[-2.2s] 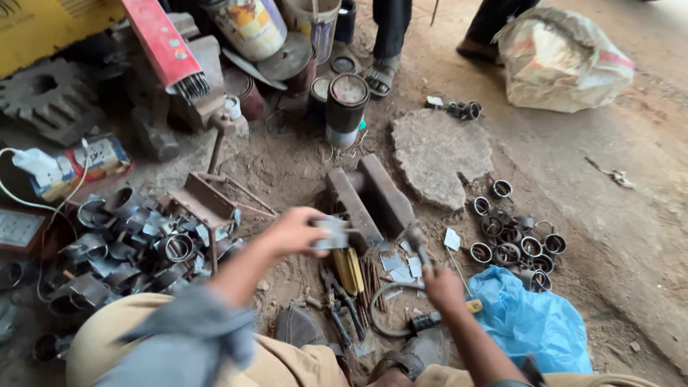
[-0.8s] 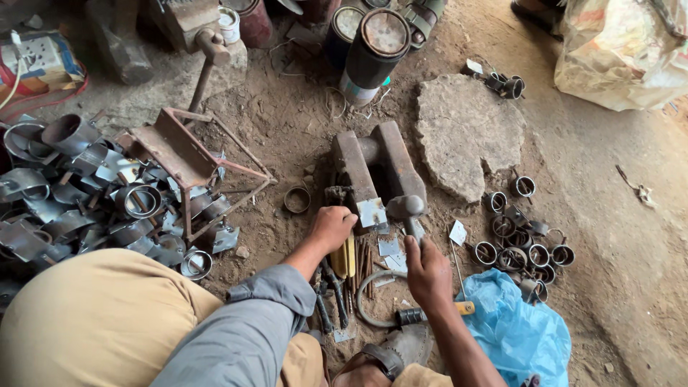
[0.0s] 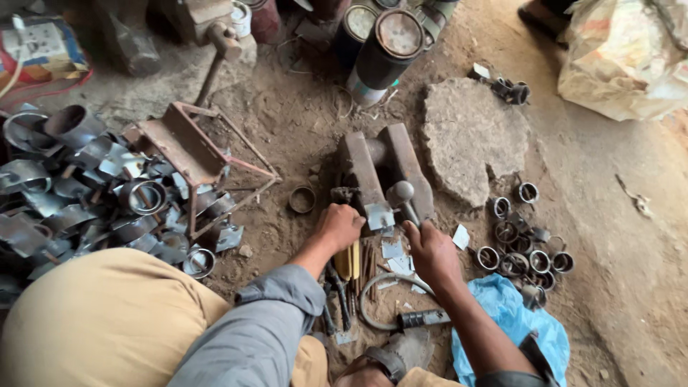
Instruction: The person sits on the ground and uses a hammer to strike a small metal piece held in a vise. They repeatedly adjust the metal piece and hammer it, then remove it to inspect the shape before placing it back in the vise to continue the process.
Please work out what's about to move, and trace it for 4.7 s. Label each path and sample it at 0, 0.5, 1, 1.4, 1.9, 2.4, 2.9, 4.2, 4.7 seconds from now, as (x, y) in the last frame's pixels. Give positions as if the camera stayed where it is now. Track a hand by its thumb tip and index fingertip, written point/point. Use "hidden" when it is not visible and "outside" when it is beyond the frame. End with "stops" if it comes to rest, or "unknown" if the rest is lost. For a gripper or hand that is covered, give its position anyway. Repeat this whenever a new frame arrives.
ball-peen hammer: (410, 215) (397, 207) (391, 208) (385, 205) (386, 208) (388, 217) (392, 223) (404, 228) (378, 213)
metal ring clamp with square plate: (378, 216) (374, 214) (371, 212) (370, 208) (368, 206) (368, 205) (370, 203) (371, 206) (365, 209)
left hand: (375, 212)/(368, 215) (372, 206)/(363, 210) (364, 209)/(362, 209) (368, 198)/(360, 205) (366, 195)/(357, 205) (362, 196)/(357, 206) (361, 200)/(357, 206) (366, 204)/(359, 209) (368, 200)/(357, 209)
right hand: (405, 225)/(415, 243) (395, 221)/(403, 240) (386, 216)/(401, 233) (382, 209)/(397, 224) (382, 215)/(397, 232) (382, 224)/(394, 239) (386, 231)/(398, 247) (396, 229)/(407, 241) (375, 218)/(389, 230)

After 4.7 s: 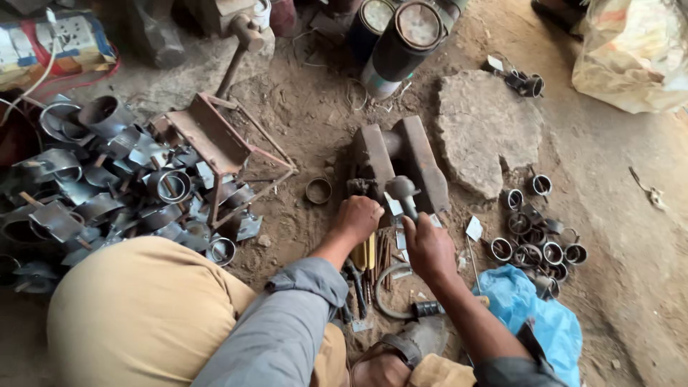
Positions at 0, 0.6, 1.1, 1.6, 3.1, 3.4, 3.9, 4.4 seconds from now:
ball-peen hammer: (409, 209) (436, 238) (424, 305) (424, 305) (484, 234) (461, 261) (441, 233) (452, 222)
metal ring clamp with square plate: (392, 204) (392, 194) (385, 225) (432, 214) (495, 14) stops
metal ring clamp with square plate: hidden hidden hidden hidden (267, 200) (403, 213) (399, 202) (401, 201)
left hand: (402, 195)/(390, 205) (391, 195)/(384, 200) (397, 247)/(393, 250) (218, 201)/(210, 174) (255, 203)/(256, 170) (407, 215)/(401, 196) (411, 215)/(396, 181) (399, 214)/(415, 178)
right hand: (404, 214)/(418, 225) (427, 243)/(439, 250) (422, 254)/(418, 242) (472, 217)/(463, 207) (470, 238)/(465, 253) (454, 266)/(451, 287) (435, 240)/(438, 260) (444, 232)/(448, 246)

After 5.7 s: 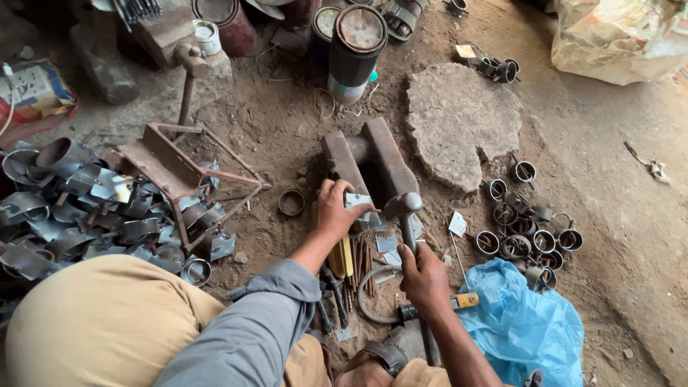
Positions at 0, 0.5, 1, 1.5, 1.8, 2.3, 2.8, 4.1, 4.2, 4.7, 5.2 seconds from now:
ball-peen hammer: (409, 236) (403, 235) (399, 229) (393, 214) (396, 210) (395, 201) (382, 201) (406, 204) (412, 189) (393, 203) (393, 200)
left hand: (376, 201)/(353, 185) (360, 206)/(351, 193) (356, 207)/(351, 208) (360, 211)/(345, 218) (360, 210)/(343, 219) (361, 209)/(340, 215) (361, 208)/(342, 213) (349, 200)/(352, 202) (350, 201)/(353, 203) stops
right hand: (401, 247)/(406, 261) (397, 246)/(404, 260) (394, 237)/(401, 252) (393, 223)/(401, 237) (396, 217)/(400, 229) (393, 215)/(401, 234) (387, 208)/(394, 227) (402, 216)/(406, 238) (407, 203)/(412, 224) (391, 217)/(399, 233) (388, 213)/(396, 231)

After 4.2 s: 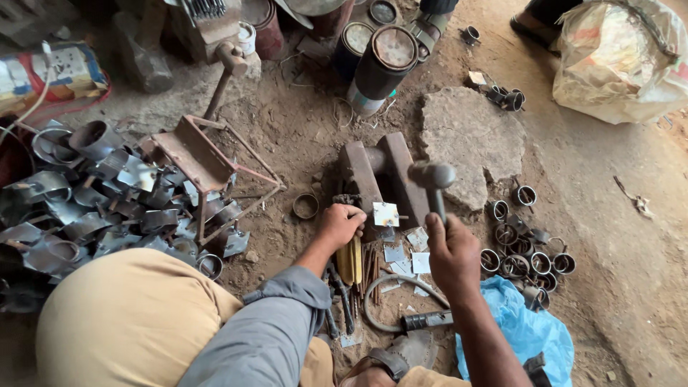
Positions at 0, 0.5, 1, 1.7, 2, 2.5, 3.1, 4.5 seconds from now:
ball-peen hammer: (436, 204) (410, 216) (410, 213) (397, 225) (406, 229) (398, 228) (402, 237) (415, 229)
right hand: (432, 217)/(433, 238) (409, 230)/(414, 245) (406, 225)/(411, 243) (398, 236)/(407, 252) (402, 241)/(410, 260) (394, 243)/(405, 260) (401, 250)/(411, 261) (407, 239)/(415, 252)

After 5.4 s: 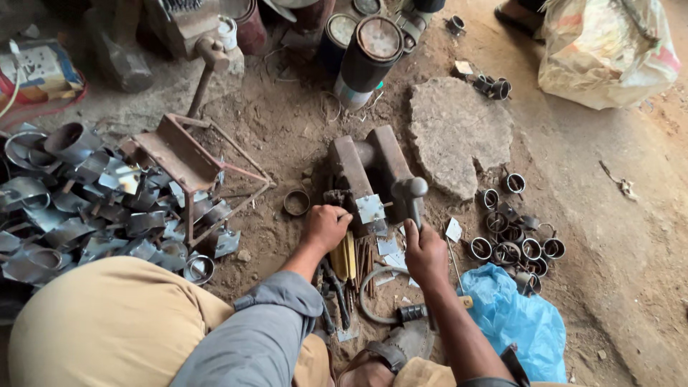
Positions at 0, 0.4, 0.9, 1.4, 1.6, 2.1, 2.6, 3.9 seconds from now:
ball-peen hammer: (414, 215) (404, 211) (400, 207) (399, 205) (397, 203) (386, 209) (410, 261) (396, 287)
metal ring clamp with square plate: (370, 209) (369, 214) (372, 214) (376, 211) (376, 213) (372, 214) (383, 222) (515, 141)
left hand: (360, 207)/(357, 205) (360, 212)/(358, 209) (361, 211)/(358, 206) (369, 206)/(365, 204) (367, 209)/(363, 207) (365, 210)/(361, 209) (368, 219)/(363, 228) (189, 210)/(163, 179)
right hand: (408, 223)/(410, 241) (400, 223)/(408, 236) (395, 219)/(403, 237) (395, 216)/(404, 232) (392, 218)/(404, 235) (386, 221)/(397, 242) (408, 273)/(416, 278) (415, 239)/(416, 218)

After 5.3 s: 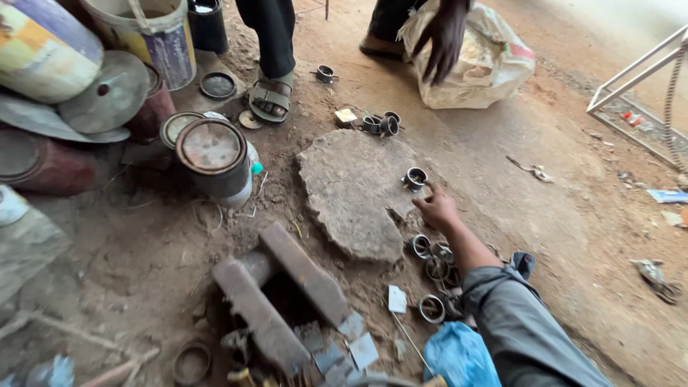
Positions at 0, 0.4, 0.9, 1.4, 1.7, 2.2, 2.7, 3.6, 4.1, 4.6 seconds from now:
ball-peen hammer: outside outside outside (356, 382) (357, 383) (385, 337) (352, 275) outside outside (396, 385)
metal ring clamp with square plate: (415, 178) (405, 167) (376, 167) (376, 167) (376, 167) hidden hidden hidden hidden hidden
metal ring clamp with square plate: hidden hidden outside (286, 371) (282, 355) outside outside outside outside (273, 362)
right hand: (408, 197)/(420, 180) (403, 168)/(409, 161) (391, 251)/(386, 240) outside outside (372, 375)/(374, 364) (340, 312)/(343, 299) outside outside outside

